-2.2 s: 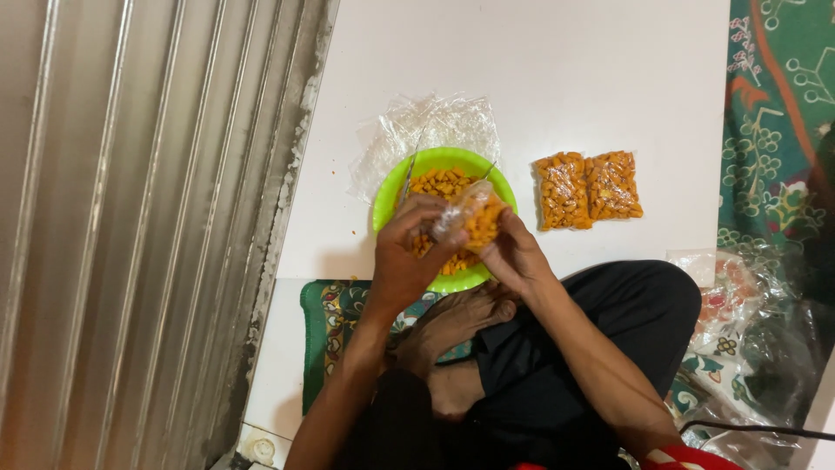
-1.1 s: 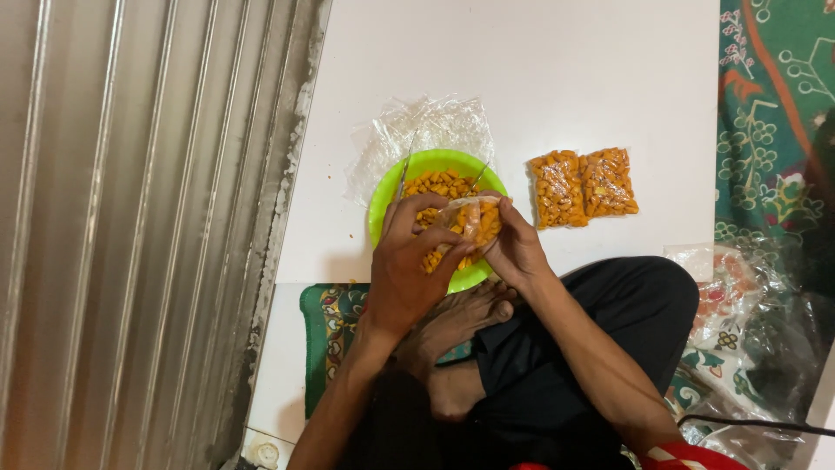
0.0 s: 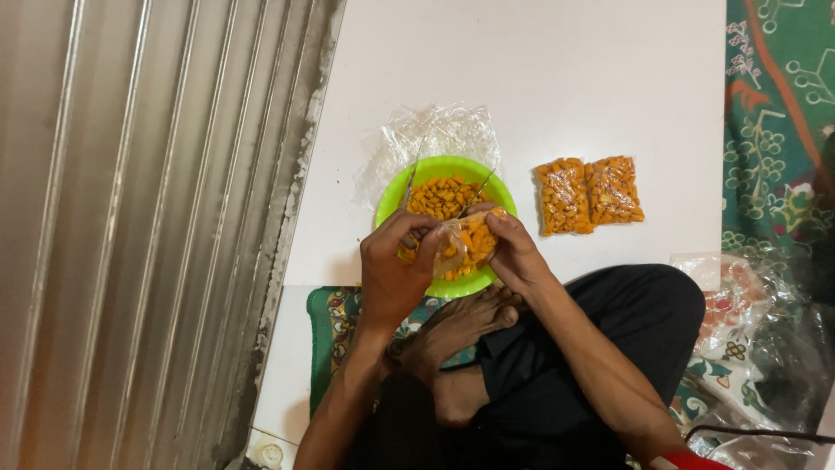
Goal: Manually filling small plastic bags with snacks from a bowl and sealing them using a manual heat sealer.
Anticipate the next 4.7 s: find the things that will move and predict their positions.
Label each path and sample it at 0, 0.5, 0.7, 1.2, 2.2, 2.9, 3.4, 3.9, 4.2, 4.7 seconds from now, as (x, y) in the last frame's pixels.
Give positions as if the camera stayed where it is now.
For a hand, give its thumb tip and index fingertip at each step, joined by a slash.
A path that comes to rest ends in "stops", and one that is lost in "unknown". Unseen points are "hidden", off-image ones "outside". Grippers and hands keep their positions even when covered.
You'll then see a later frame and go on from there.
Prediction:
clear plastic bag of orange snacks: (471, 242) (489, 224) (508, 217) (518, 204) (513, 210) (533, 199) (505, 211) (492, 221) (522, 208) (522, 207)
metal tongs with red handle: (424, 234) (423, 233) (419, 234) (414, 229) (412, 231) (403, 261) (375, 282) (396, 288) (379, 280) (394, 269)
left hand: (443, 224)/(441, 223) (456, 253)/(410, 199) (443, 245)/(404, 197) (432, 228)/(406, 201) (428, 229)/(406, 206) (428, 256)/(422, 228) (412, 277)/(406, 248) (431, 290)/(418, 245) (416, 271)/(391, 230) (415, 268)/(417, 243)
right hand: (492, 213)/(471, 210) (522, 196)/(499, 196) (536, 193)/(509, 195) (545, 187)/(518, 189) (545, 191)/(515, 184) (555, 188)/(520, 181) (536, 195)/(513, 187) (520, 200)/(501, 194) (544, 193)/(524, 189) (548, 191)/(529, 190)

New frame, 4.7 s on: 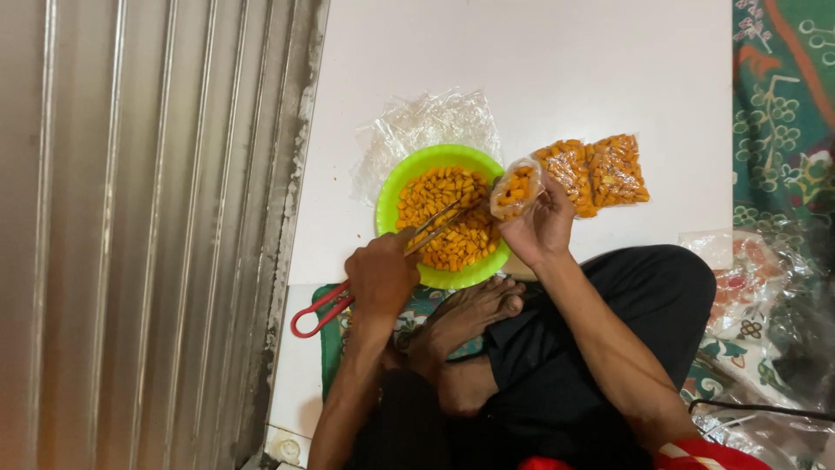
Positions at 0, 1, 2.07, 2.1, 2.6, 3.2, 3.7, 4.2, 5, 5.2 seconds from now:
clear plastic bag of orange snacks: (517, 191) (485, 214) (481, 210) (480, 210) (479, 218) (473, 231) (469, 242) (484, 255) (479, 243) (484, 239)
metal tongs with red handle: (391, 261) (376, 295) (428, 225) stops
left hand: (413, 259)/(413, 234) (417, 293)/(404, 243) (487, 236)/(468, 193) (483, 232)/(470, 196) (463, 225)/(470, 220) (455, 224)/(456, 227) (451, 226)/(452, 230) (474, 239)/(477, 236) (470, 230)/(462, 236) (472, 228)/(458, 217)
right hand: (543, 173)/(523, 173) (515, 193)/(496, 189) (511, 185)/(482, 180) (509, 186)/(479, 181) (503, 194)/(475, 187) (494, 205)/(467, 199) (487, 216)/(461, 207) (469, 251)/(462, 235) (476, 245)/(467, 208) (475, 228)/(479, 220)

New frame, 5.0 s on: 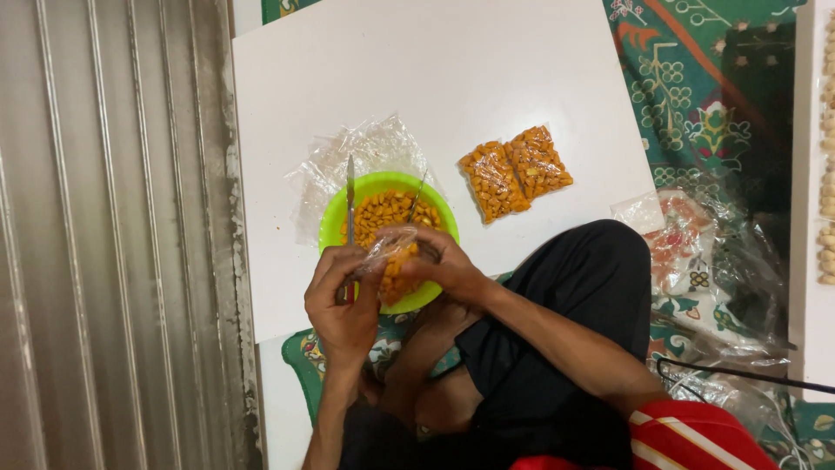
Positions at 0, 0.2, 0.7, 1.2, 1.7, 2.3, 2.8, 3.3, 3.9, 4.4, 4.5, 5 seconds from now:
clear plastic bag of orange snacks: (397, 266) (401, 261) (407, 250) (394, 259) (416, 266) (411, 266) (408, 264) (400, 258) (392, 253) (392, 257) (390, 254) (396, 265)
left hand: (382, 257)/(376, 264) (383, 254)/(370, 246) (411, 276)/(400, 254) (417, 281)/(406, 268) (427, 290)/(426, 271) (417, 276)/(418, 268) (426, 286)/(417, 258) (419, 279)/(406, 254) (394, 265)/(393, 274) (396, 270)/(388, 263) (393, 268)/(387, 263) (405, 270)/(396, 265)
right hand: (393, 269)/(380, 235) (390, 252)/(394, 243) (417, 220)/(412, 231) (393, 238)/(377, 239) (406, 226)/(396, 235) (410, 225)/(390, 223) (406, 228)/(391, 231) (398, 227)/(383, 232) (410, 228)/(403, 226) (415, 234)/(409, 233) (411, 226)/(406, 231) (399, 215)/(383, 226)

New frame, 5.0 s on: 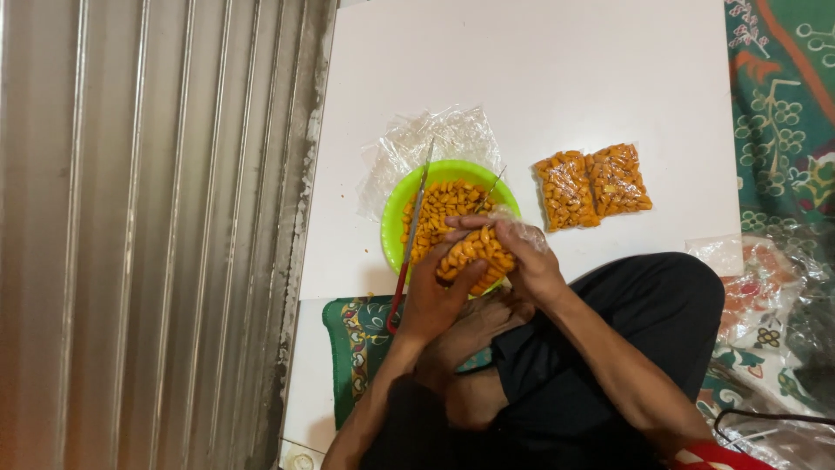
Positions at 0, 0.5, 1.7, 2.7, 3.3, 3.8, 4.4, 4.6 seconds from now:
clear plastic bag of orange snacks: (479, 255) (478, 266) (491, 263) (484, 271) (476, 282) stops
left hand: (488, 262)/(476, 255) (493, 268)/(481, 262) (501, 290)/(502, 275) (494, 287)/(494, 269) (489, 276)/(487, 266) (471, 248)/(488, 272) (461, 260)/(478, 272) (461, 259)/(477, 268)
right hand: (495, 206)/(474, 214) (469, 230)/(451, 235) (507, 208)/(464, 224) (474, 224)/(457, 235) (454, 243)/(438, 248) (457, 236)/(439, 252) (460, 244)/(432, 249) (463, 239)/(434, 246)

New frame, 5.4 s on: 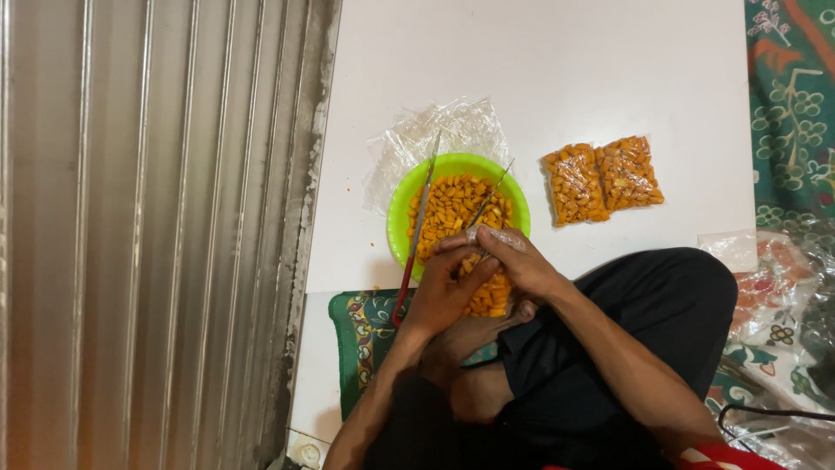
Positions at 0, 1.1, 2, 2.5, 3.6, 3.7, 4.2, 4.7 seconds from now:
clear plastic bag of orange snacks: (487, 279) (481, 238) (489, 229) (496, 227) (475, 274) (475, 270) (478, 267) (482, 262)
left hand: (489, 268)/(491, 262) (498, 273)/(483, 249) (486, 253)/(477, 249) (489, 265)/(479, 264) (461, 243)/(468, 234) (432, 224)/(435, 215) (425, 228)/(424, 218) (459, 267)/(445, 224)
right hand: (464, 221)/(449, 252) (508, 201)/(493, 204) (474, 249)/(473, 226) (475, 239)/(475, 215) (464, 291)/(447, 277) (462, 288)/(448, 276) (464, 289)/(449, 272) (464, 279)/(453, 262)

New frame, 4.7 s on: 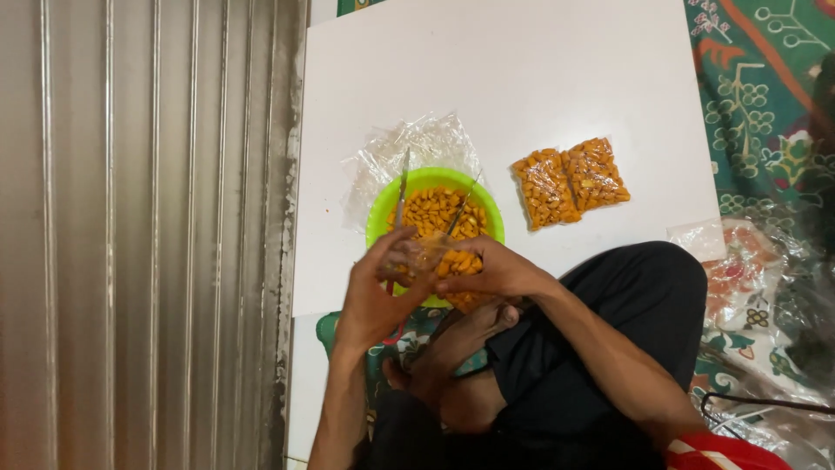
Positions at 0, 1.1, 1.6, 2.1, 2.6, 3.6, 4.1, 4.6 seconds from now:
clear plastic bag of orange snacks: (457, 269) (439, 266) (439, 264) (438, 259) (450, 230) (461, 239) (463, 237) (452, 250)
left hand: (434, 275)/(418, 234) (411, 235)/(423, 246) (422, 232)/(431, 242) (424, 236)/(424, 231) (449, 255)/(432, 233) (456, 261)/(450, 248) (465, 266)/(459, 265) (484, 274)/(448, 240)
right hand: (441, 287)/(430, 271) (446, 297)/(426, 251) (443, 290)/(423, 250) (441, 275)/(424, 229) (453, 242)/(447, 199) (458, 238)/(449, 229) (472, 222)/(455, 217) (451, 259)/(430, 239)

